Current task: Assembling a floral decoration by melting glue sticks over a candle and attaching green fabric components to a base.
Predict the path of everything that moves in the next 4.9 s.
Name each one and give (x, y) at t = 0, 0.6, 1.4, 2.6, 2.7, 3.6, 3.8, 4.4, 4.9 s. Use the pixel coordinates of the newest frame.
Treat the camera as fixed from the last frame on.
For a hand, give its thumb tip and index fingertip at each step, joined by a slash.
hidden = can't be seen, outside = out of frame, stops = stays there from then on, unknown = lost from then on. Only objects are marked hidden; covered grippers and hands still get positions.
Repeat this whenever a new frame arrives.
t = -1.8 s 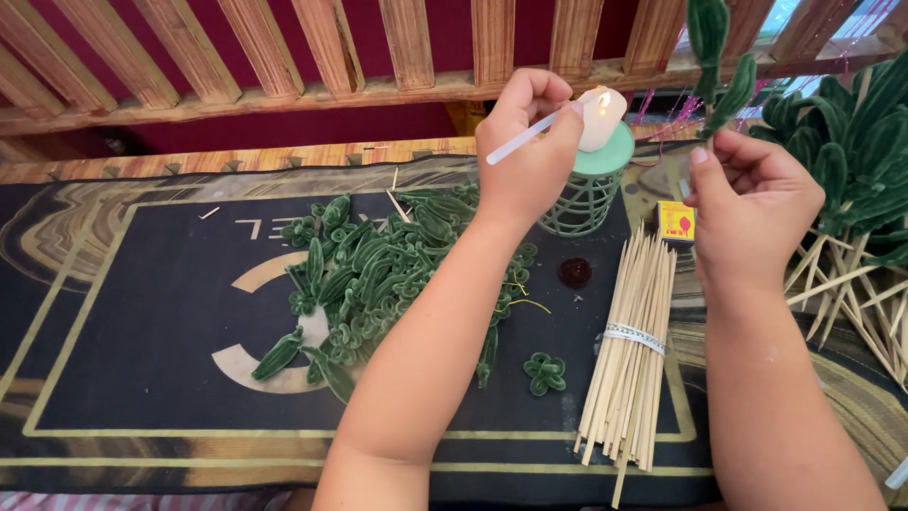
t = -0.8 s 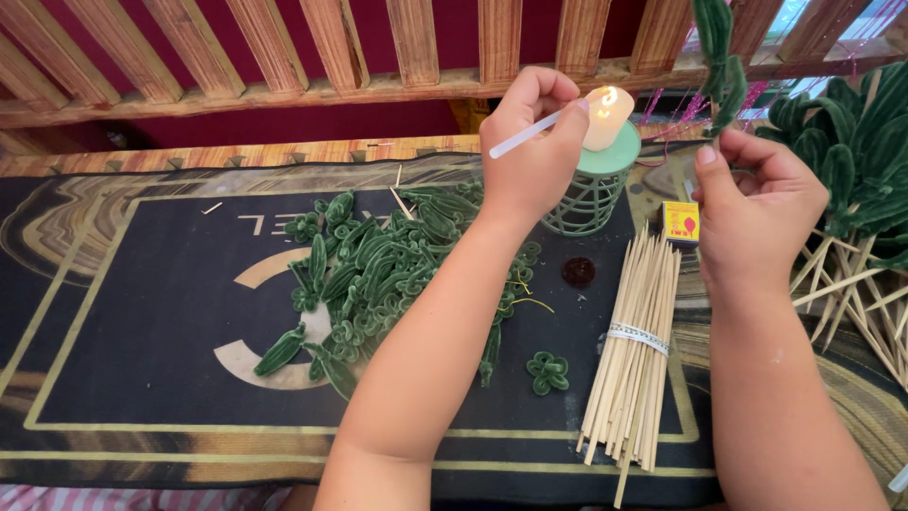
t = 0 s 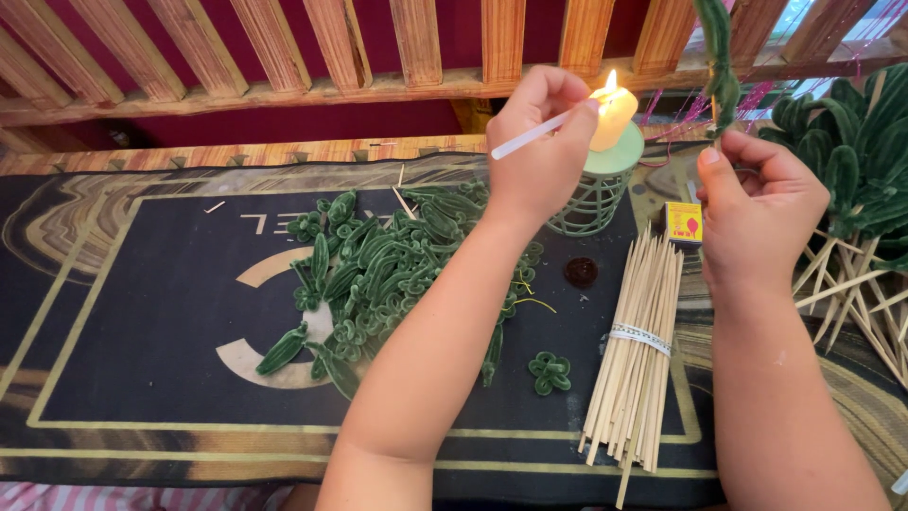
translucent glue stick: (543, 128) (609, 145) (615, 152) (614, 152) (614, 152) (611, 153) (616, 156) (637, 169) (637, 159)
wooden skewer with green leaves: (715, 126) (713, 127) (700, 129) stops
left hand: (591, 106)/(586, 108) (653, 130)/(659, 130) (663, 135)/(666, 138) (661, 136)/(664, 134) (659, 136)/(663, 134) (654, 138)/(664, 134) (658, 143)/(669, 138) (659, 159)/(676, 153) (643, 157)/(658, 157)
right hand: (708, 147)/(717, 137) (711, 153)/(718, 136) (694, 157)/(706, 141) (690, 155)/(703, 142) (691, 156)/(703, 142) (689, 166)/(699, 141) stops

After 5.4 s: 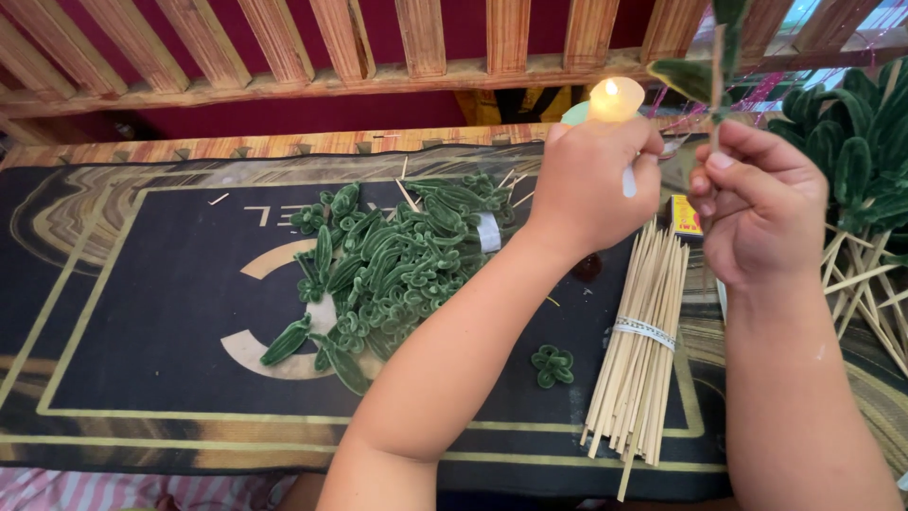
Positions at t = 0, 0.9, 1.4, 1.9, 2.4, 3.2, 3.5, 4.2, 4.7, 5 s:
translucent glue stick: (633, 170) (369, 176) (316, 194) (391, 221) (364, 193) (409, 206) (410, 203) (412, 204) (423, 207) (430, 208)
wooden skewer with green leaves: (715, 116) (748, 117) (676, 150) (611, 179) (591, 194) (555, 215) (559, 213) (555, 214) stops
green fuzzy leaf: hidden hidden hidden hidden hidden (488, 220) (484, 215) (483, 213) (502, 213) (505, 213)
left hand: (639, 160)/(657, 158) (396, 144)/(419, 154) (334, 185)/(333, 182) (360, 247)/(380, 227) (383, 202)/(376, 191) (479, 215)/(430, 203) (473, 214)/(428, 203) (471, 212)/(429, 200) (481, 212)/(436, 202) (487, 212)/(443, 204)
right hand: (711, 161)/(723, 133) (740, 153)/(757, 123) (686, 184)/(689, 199) (628, 203)/(630, 182) (602, 208)/(610, 198) (574, 222)/(571, 213) (577, 219)/(574, 210) (573, 220)/(567, 212) (567, 221)/(564, 214) (560, 224)/(563, 214)

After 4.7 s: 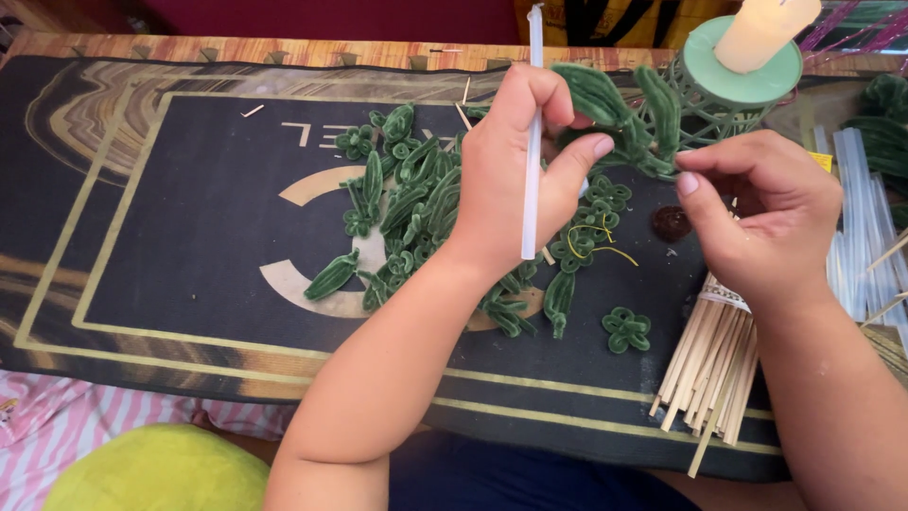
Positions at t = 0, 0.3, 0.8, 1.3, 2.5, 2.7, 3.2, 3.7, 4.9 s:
translucent glue stick: (533, 133) (540, 136) (546, 140) (548, 143) (551, 145) (553, 146) (554, 149) (556, 146) (566, 153)
green fuzzy leaf: (619, 150) (622, 151) (620, 154) (618, 155) (619, 166) (621, 167) (619, 169) (625, 170) (627, 170)
left hand: (603, 146)/(556, 128) (609, 147)/(563, 131) (613, 152)/(570, 134) (613, 152)/(571, 137) (610, 150)/(575, 143) (609, 152)/(577, 144) (610, 151)/(579, 145) (611, 152)/(582, 143) (617, 162)/(597, 149)
right hand: (687, 168)/(685, 159) (678, 171)/(684, 159) (669, 174)/(682, 155) (671, 173)/(683, 157) stops

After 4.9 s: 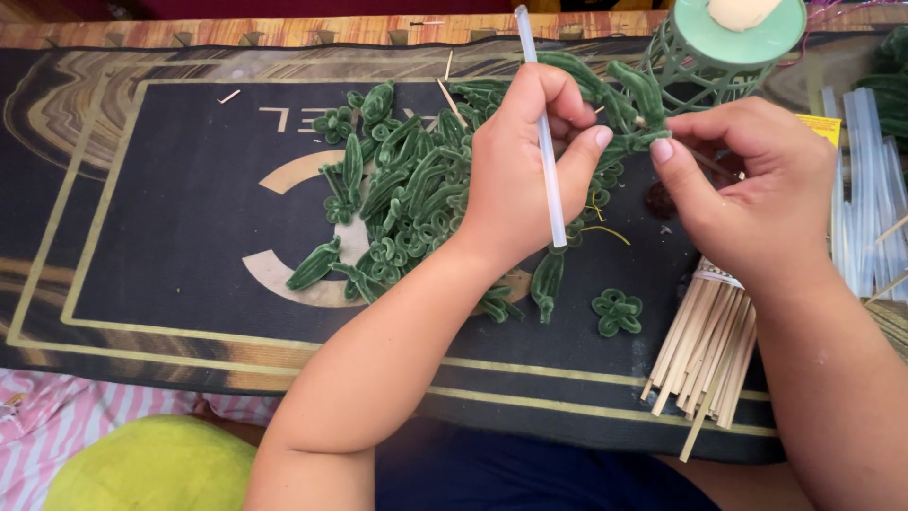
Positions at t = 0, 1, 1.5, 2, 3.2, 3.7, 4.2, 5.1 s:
translucent glue stick: (545, 128) (543, 129) (543, 132) (544, 133) (540, 135) (543, 135) (542, 134) (512, 140)
wooden skewer with green leaves: (654, 126) (651, 127) (649, 131) (646, 132) (643, 137) (644, 139) (645, 137) (718, 83)
green fuzzy leaf: (613, 145) (611, 146) (610, 148) (610, 151) (608, 154) (610, 155) (611, 153) (648, 114)
left hand: (600, 136)/(576, 123) (601, 132)/(573, 129) (599, 136)/(572, 133) (599, 139)/(573, 135) (599, 133)/(572, 136) (601, 133)/(575, 134) (602, 131)/(575, 137) (497, 146)/(548, 79)
right hand: (663, 139)/(669, 131) (661, 143)/(666, 135) (659, 144)/(663, 136) (656, 148)/(659, 137) (651, 155)/(655, 144) (650, 156)/(656, 148) (651, 155)/(655, 147) (717, 99)/(722, 95)

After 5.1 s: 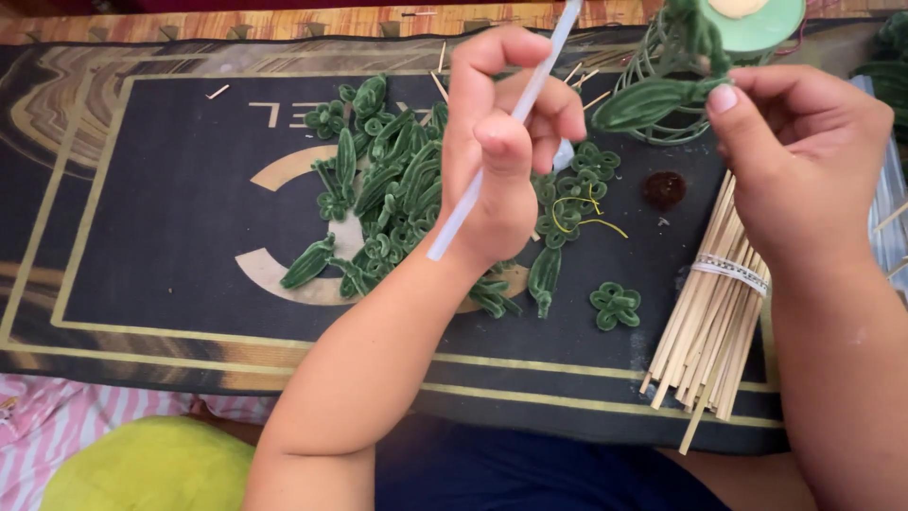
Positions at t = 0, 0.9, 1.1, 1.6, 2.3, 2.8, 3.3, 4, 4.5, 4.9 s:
translucent glue stick: (508, 131) (532, 131) (533, 134) (544, 138) (484, 122) (398, 103) (414, 106) (493, 115) (483, 112) (457, 100)
wooden skewer with green leaves: (717, 71) (678, 105) (673, 114) (669, 117) (677, 119) (661, 123) (604, 159) (660, 116) (650, 118) (664, 111)
green fuzzy leaf: (645, 104) (619, 90) (617, 91) (623, 94) (632, 97) (610, 122) (539, 164) (619, 95) (604, 107) (617, 85)
left hand: (492, 137)/(544, 67) (607, 108)/(560, 83) (607, 108)/(559, 80) (611, 112)/(565, 87) (559, 85)/(510, 57) (473, 49)/(415, 24) (487, 54)/(432, 25) (549, 70)/(596, 53) (568, 88)/(574, 47) (533, 61)/outside
right hand: (716, 87)/(721, 83) (678, 118)/(695, 95) (666, 129)/(697, 101) (664, 126)/(692, 120) (677, 123)/(694, 133) (657, 131)/(679, 130) (617, 167)/(618, 154) (669, 127)/(671, 120) (665, 133)/(679, 107) (681, 122)/(684, 102)

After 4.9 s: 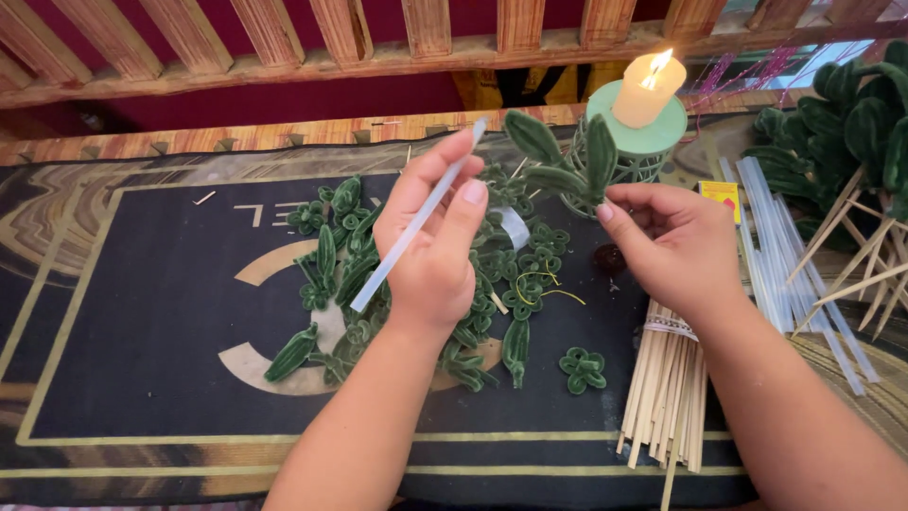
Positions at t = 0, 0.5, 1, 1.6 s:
translucent glue stick: (420, 217) (499, 213) (552, 249) (554, 245)
wooden skewer with green leaves: (596, 199) (663, 165) (896, 102) (890, 106)
green fuzzy leaf: (555, 180) (624, 150) outside outside
left hand: (478, 182)/(466, 137) (500, 203)/(501, 139) (540, 260)/(554, 214) (528, 216)/(529, 172)
right hand: (610, 207)/(610, 190) (664, 175)/(676, 175) (905, 114)/(880, 139) (877, 118)/(862, 141)

